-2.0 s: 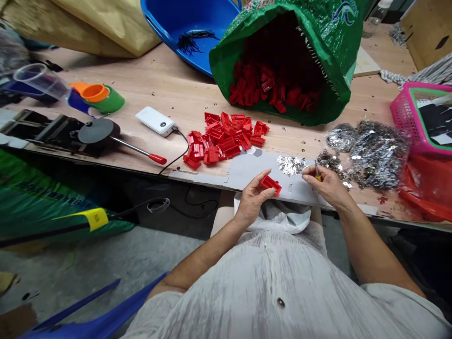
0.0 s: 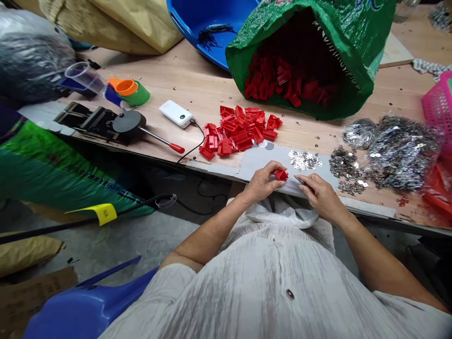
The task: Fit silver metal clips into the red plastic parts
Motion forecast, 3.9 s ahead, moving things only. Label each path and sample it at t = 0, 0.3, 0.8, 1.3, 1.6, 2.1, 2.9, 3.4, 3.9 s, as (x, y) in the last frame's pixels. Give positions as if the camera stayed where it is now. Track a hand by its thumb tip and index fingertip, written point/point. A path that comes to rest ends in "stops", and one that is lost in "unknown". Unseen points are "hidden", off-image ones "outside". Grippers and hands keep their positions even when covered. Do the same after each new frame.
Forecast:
red plastic part: (281, 175) (282, 175) (282, 175) (281, 175) (278, 174) (281, 184) (277, 201) hidden hidden
left hand: (287, 184)/(285, 172) (287, 184)/(291, 171) (287, 184)/(290, 173) (288, 184)/(288, 173) (288, 183)/(283, 171) (278, 176)/(278, 181) (282, 208)/(282, 203) (261, 183)/(261, 178) (213, 165)/(205, 154)
right hand: (300, 186)/(294, 178) (296, 185)/(290, 182) (293, 184)/(289, 184) (295, 184)/(290, 182) (301, 184)/(296, 178) (291, 191)/(283, 178) (324, 167)/(322, 163) (345, 171)/(342, 170) (332, 172)/(333, 173)

